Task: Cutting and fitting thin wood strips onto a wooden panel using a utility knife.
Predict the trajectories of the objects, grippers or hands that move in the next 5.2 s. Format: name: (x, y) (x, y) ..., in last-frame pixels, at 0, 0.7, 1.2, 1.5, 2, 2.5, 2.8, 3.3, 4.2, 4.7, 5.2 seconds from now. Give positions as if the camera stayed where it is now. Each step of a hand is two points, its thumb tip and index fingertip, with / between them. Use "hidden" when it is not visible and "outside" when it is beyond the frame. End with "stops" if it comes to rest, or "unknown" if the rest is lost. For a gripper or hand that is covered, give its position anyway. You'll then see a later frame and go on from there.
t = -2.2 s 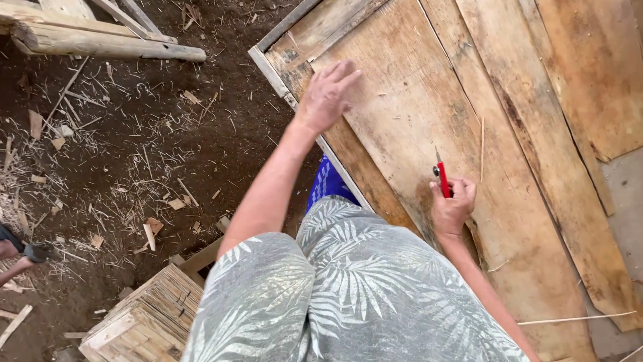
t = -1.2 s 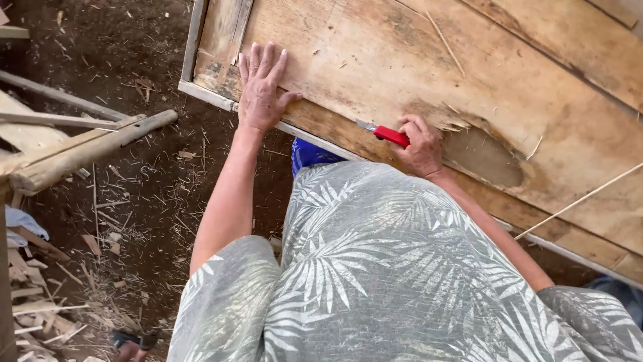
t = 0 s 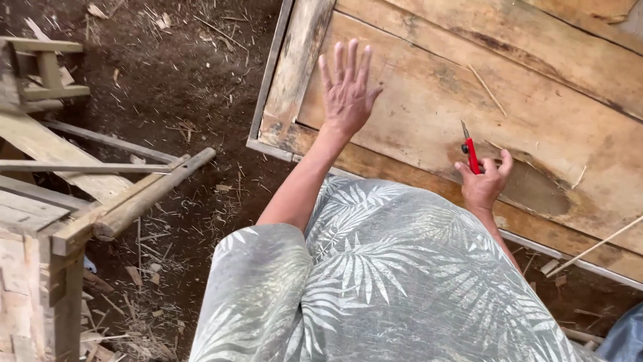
red utility knife: (470, 153) (467, 157) (490, 167) (503, 177) (496, 168) (500, 161) (500, 161) (497, 160) (349, 24) stops
left hand: (384, 85)/(366, 47) (301, 89)/(302, 62) (309, 94)/(306, 64) (308, 101)/(313, 68) (305, 107)/(312, 67) (300, 112)/(311, 68) (303, 113)/(313, 70) (301, 114)/(314, 71) (296, 114)/(312, 70) (296, 112)/(312, 71) (282, 111)/(315, 71)
right hand: (458, 162)/(476, 166) (457, 166)/(473, 170) (476, 175)/(488, 183) (480, 181)/(487, 186) (481, 176)/(492, 178) (480, 171)/(484, 169) (481, 172)/(484, 169) (481, 170)/(483, 169) (354, 32)/(354, 18) (356, 34)/(356, 28) (356, 27)/(359, 30)

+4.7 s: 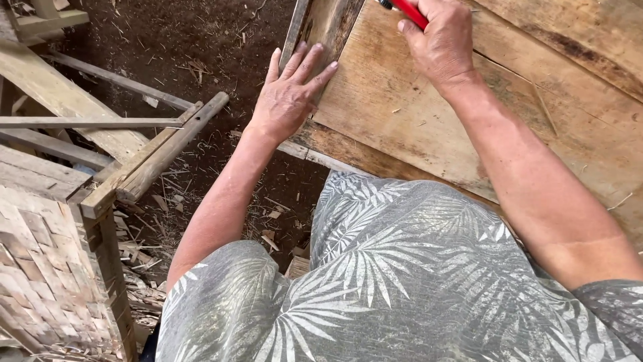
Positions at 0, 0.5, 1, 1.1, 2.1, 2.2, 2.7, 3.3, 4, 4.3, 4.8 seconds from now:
red utility knife: (405, 8) (398, 10) (419, 17) outside (450, 31) (451, 29) outside outside outside outside outside
left hand: (316, 108)/(338, 63) (299, 109)/(342, 64) (403, 58)/(399, 22) (403, 56)/(400, 19) (404, 51)/(410, 8) (403, 50)/(410, 7) (403, 51)/(410, 5) (404, 49)/(412, 4) (404, 47)/(411, 2) (407, 47)/(409, 4) (406, 48)/(408, 7)
right hand: (399, 22)/(401, 15) (402, 14)/(404, 17) (405, 23)/(408, 11) (439, 16)/outside (454, 51)/(450, 17) (452, 47)/(450, 13) outside outside outside outside outside

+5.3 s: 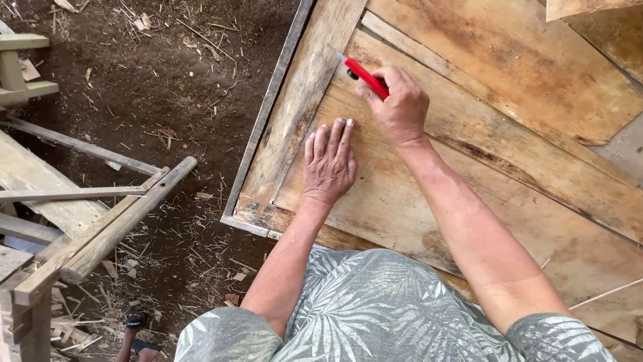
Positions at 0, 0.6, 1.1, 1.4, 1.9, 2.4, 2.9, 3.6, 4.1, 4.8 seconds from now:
red utility knife: (364, 76) (363, 80) (396, 92) (420, 105) (404, 114) (423, 101) (447, 117) (449, 148) (447, 140) (444, 132)
long medium-width veneer plank: (487, 136) (487, 136) (487, 136) (487, 136) (487, 136) (487, 136) (487, 136) (487, 136) (487, 136) (544, 171)
right hand: (359, 93)/(374, 80) (354, 94)/(371, 85) (385, 112)/(401, 91) (415, 117)/(419, 103) (411, 121)/(413, 116) (421, 125)/(437, 116) (448, 129)/(462, 131) (459, 157)/(470, 157) (460, 151)/(470, 149) (446, 140)/(461, 137)

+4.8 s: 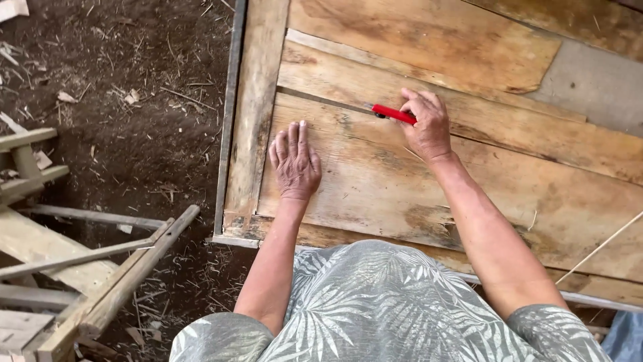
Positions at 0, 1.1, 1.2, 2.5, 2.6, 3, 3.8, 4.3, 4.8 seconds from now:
red utility knife: (391, 113) (369, 124) (369, 123) (370, 200) stops
long medium-width veneer plank: (467, 115) (451, 112) (453, 115) (497, 117) (486, 117) (479, 117) (470, 70) (499, 81) (488, 90)
right hand: (394, 119)/(402, 112) (380, 118)/(379, 114) (380, 118)/(378, 113) (420, 112)/(430, 100) (408, 125)/(419, 103) (420, 120)/(418, 108) (468, 60)/(457, 53) (470, 62)/(460, 49) (467, 72)/(452, 61)

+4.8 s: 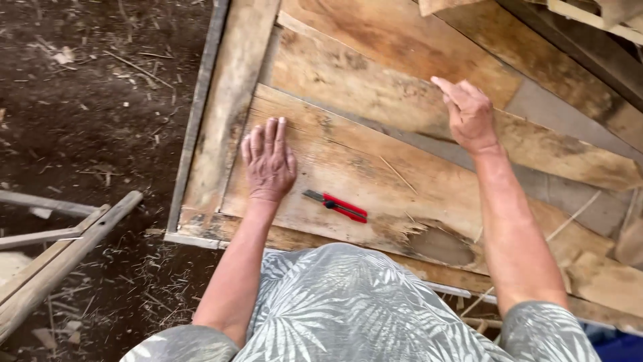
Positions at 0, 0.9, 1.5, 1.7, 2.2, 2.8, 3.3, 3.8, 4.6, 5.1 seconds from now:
long medium-width veneer plank: (462, 116) (451, 137) (446, 133) (445, 133) (447, 137) (462, 140) (467, 150) (465, 144) (471, 147) (449, 139)
right hand: (446, 96)/(434, 83) (391, 143)/(403, 109) (387, 131)/(400, 103) (385, 128)/(397, 102) (392, 133)/(397, 104) (418, 140)/(437, 119) (483, 158)/(505, 140) (470, 158)/(488, 128) (453, 157)/(465, 130) (388, 127)/(393, 95)

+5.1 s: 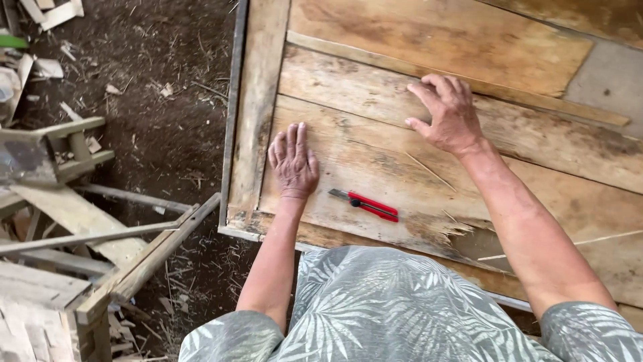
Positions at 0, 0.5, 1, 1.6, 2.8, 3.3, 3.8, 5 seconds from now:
left hand: (310, 153)/(302, 126) (312, 153)/(305, 126) (313, 145)/(304, 126) (336, 124)/(324, 96) stops

